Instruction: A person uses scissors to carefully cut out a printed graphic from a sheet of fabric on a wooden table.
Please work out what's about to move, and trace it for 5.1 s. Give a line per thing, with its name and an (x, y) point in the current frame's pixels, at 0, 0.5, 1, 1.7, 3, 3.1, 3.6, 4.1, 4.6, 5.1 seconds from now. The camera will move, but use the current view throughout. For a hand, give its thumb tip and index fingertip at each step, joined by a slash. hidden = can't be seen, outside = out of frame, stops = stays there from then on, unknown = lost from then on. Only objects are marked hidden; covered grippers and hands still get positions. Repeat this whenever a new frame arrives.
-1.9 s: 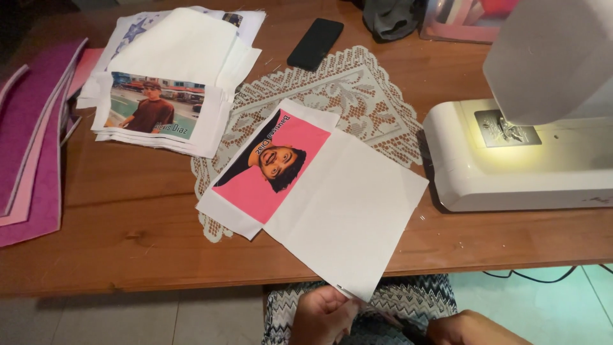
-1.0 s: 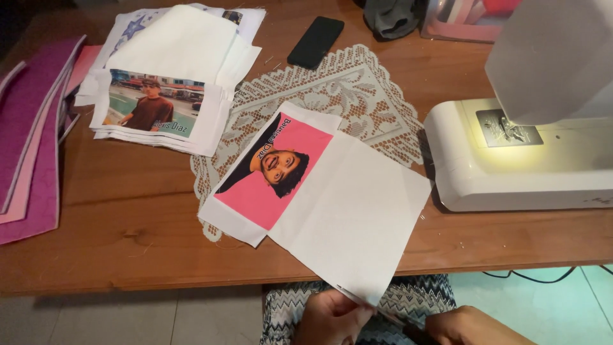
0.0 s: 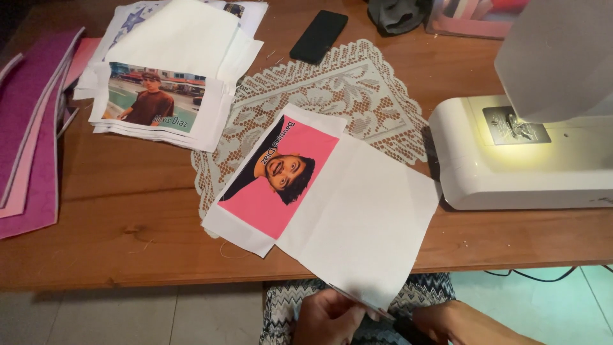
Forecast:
white fabric with pink portrait print: (322, 207) (325, 209) (329, 213) (331, 218) (334, 223) (337, 225) (339, 226) (341, 229) stops
black-handled scissors: (391, 319) (389, 316) (386, 321) (385, 322) (368, 316) (363, 315) (358, 313) (359, 315) (352, 314) (350, 311)
left hand: (365, 308)/(376, 315) (370, 315)/(374, 315) (375, 328)/(376, 322) (362, 327)/(376, 315) (353, 316)/(360, 313) (358, 319)/(360, 315) (359, 316)/(355, 306) (311, 305)/(306, 300) (311, 304)/(297, 279) (320, 298)/(301, 263)
right hand: outside/(446, 342) (411, 338)/(440, 340) (408, 342)/(436, 339) outside/(438, 339) outside/(422, 326) (390, 341)/(420, 329) (406, 337)/(417, 328) (393, 344)/(414, 331) (398, 342)/(417, 330) (391, 339)/(413, 327)

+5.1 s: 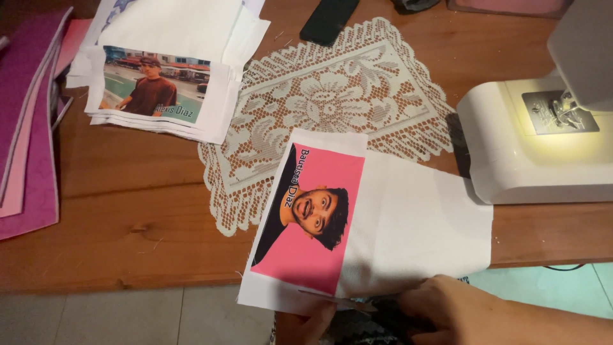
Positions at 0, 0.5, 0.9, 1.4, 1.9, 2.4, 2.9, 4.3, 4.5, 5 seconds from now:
white fabric with pink portrait print: (356, 223) (359, 226) (362, 226) (363, 225) (366, 226) (370, 228) (376, 228) (385, 226) (391, 223) (395, 223)
black-handled scissors: (368, 308) (364, 309) (366, 309) (361, 308) (356, 307) (352, 307) (348, 307) (347, 308) (351, 309) (355, 311)
left hand: (335, 294)/(313, 259) (336, 302)/(329, 270) (324, 301)/(313, 275) (325, 299)/(336, 285) (326, 298)/(308, 268) (335, 302)/(300, 265) (289, 281)/(309, 277) (323, 304)/(331, 290) (318, 304)/(319, 288) (304, 302)/(310, 293)
right hand: (413, 337)/(436, 325) (408, 336)/(431, 327) (416, 339)/(437, 325) (412, 337)/(433, 324) (402, 334)/(425, 325) (397, 336)/(415, 324) (403, 335)/(421, 324) (392, 331)/(399, 323) (393, 331)/(394, 323) (395, 339)/(410, 324)

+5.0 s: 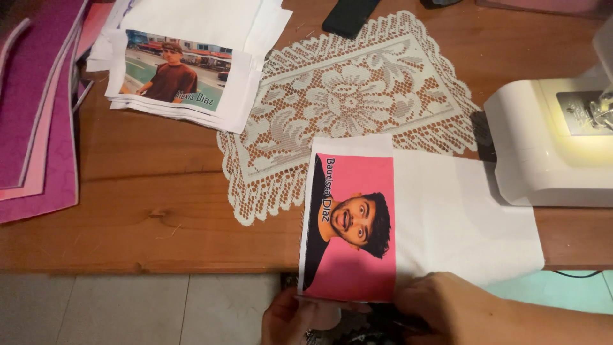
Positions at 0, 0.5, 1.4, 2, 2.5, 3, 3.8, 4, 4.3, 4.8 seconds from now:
white fabric with pink portrait print: (408, 221) (424, 220) (424, 220) (424, 220) (424, 220) (424, 220) (387, 203) (357, 186) (351, 178) (348, 174)
black-handled scissors: (365, 308) (365, 309) (364, 310) (361, 307) (356, 307) (353, 311) (331, 199) (324, 194) (331, 160) (427, 301)
white fabric scrap: (323, 314) (329, 315) (332, 316) (335, 313) (336, 316) (322, 314) hidden hidden hidden hidden
left hand: (313, 296)/(318, 288) (324, 289)/(340, 293) (316, 300)/(316, 293) (330, 290)/(337, 287) (333, 293)/(337, 280) (311, 299)/(312, 291) (300, 299)/(294, 259) (221, 242)/(197, 205) (77, 271)/(38, 279) (329, 265)/(343, 293)
right hand: (404, 337)/(420, 323) (394, 342)/(415, 325) (386, 337)/(412, 329) (386, 332)/(408, 330) (412, 302)/(370, 274) (404, 320)/(394, 316) (370, 213)/(364, 191) (365, 196)/(343, 176) (355, 174)/(341, 150) (457, 336)/(480, 319)

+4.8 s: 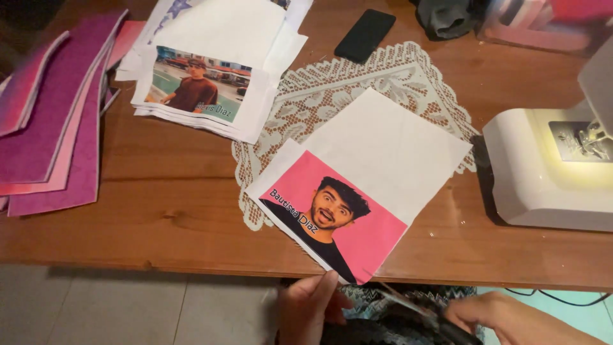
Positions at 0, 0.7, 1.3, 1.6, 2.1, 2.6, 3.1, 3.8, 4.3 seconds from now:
white fabric with pink portrait print: (358, 187) (359, 199) (361, 200) (361, 202) (365, 206) (367, 209) (370, 211) (373, 214) (373, 218)
black-handled scissors: (431, 315) (397, 325) (399, 329) (403, 329) (404, 331) (400, 326) (397, 323) (400, 327) (396, 329)
left hand: (336, 274)/(349, 303) (354, 301)/(352, 307) (360, 306)/(349, 317) (363, 307)/(363, 315) (376, 313)/(365, 328) (380, 320)/(376, 330) (385, 322)/(379, 333) (355, 313)/(348, 317) (354, 310)/(347, 323)
right hand: outside/(483, 335) outside outside outside outside outside outside outside outside

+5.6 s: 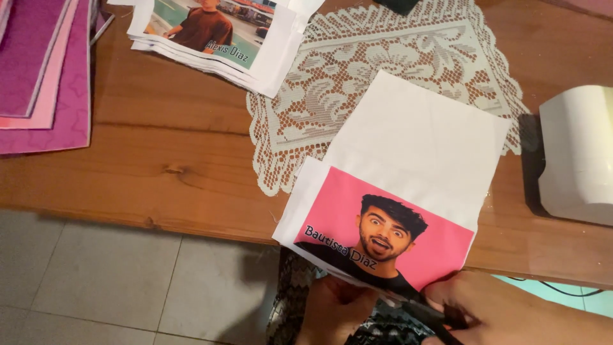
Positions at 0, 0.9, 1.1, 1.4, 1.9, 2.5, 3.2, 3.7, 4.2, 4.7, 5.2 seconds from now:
white fabric with pink portrait print: (397, 193) (395, 196) (394, 196) (396, 195) (394, 194) (395, 197) (398, 200) (400, 202) (402, 203) stops
black-handled scissors: (401, 302) (401, 303) (400, 303) (398, 302) (393, 300) (390, 299) (384, 298) (375, 296) (366, 294) (358, 290) (340, 286)
left hand: (382, 288)/(382, 281) (376, 292)/(359, 302) (341, 286)/(343, 300) (343, 279)/(341, 293) (342, 279)/(343, 288) (357, 285)/(364, 273) (363, 286)/(368, 275) (364, 291)/(366, 290) (364, 300)/(369, 292) (359, 304)/(366, 296) (352, 289)/(344, 277)
right hand: (418, 343)/(460, 328) (417, 338)/(457, 322) (418, 340)/(459, 321) (414, 340)/(456, 321) (413, 336)/(452, 318) (401, 337)/(438, 318) (393, 336)/(432, 319) (389, 335)/(420, 319) (377, 335)/(409, 318) (377, 323)/(406, 314) (392, 307)/(407, 303)

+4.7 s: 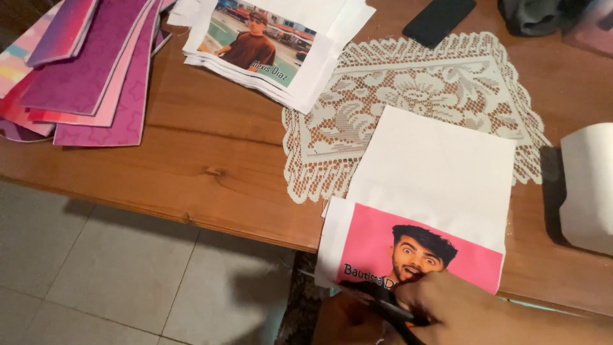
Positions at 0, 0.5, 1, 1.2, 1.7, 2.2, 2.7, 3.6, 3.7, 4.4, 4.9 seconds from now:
white fabric with pink portrait print: (427, 218) (425, 220) (428, 217) (422, 210) (416, 181) (412, 185) (410, 187) (419, 192) (420, 193) (427, 200) (442, 203)
black-handled scissors: (374, 302) (356, 297) (467, 136) (413, 139) (430, 191) (453, 305) (425, 298) (438, 323) (440, 326) (453, 342) outside
left hand: (372, 318)/(379, 310) (365, 303)/(358, 290) (252, 261)/(255, 249) (327, 278)/(327, 260) (381, 274)/(386, 278) (371, 279)/(375, 285) (369, 283)/(373, 289) (402, 303)/(403, 305) (405, 306)/(407, 308) (426, 320)/(426, 332) (434, 319)/(435, 299)
right hand: (391, 336)/(420, 330) (406, 323)/(422, 320) (464, 182)/(493, 181) (430, 166)/(452, 156) (452, 233)/(472, 231) outside/(517, 337) (456, 344)/(484, 327) outside outside outside outside

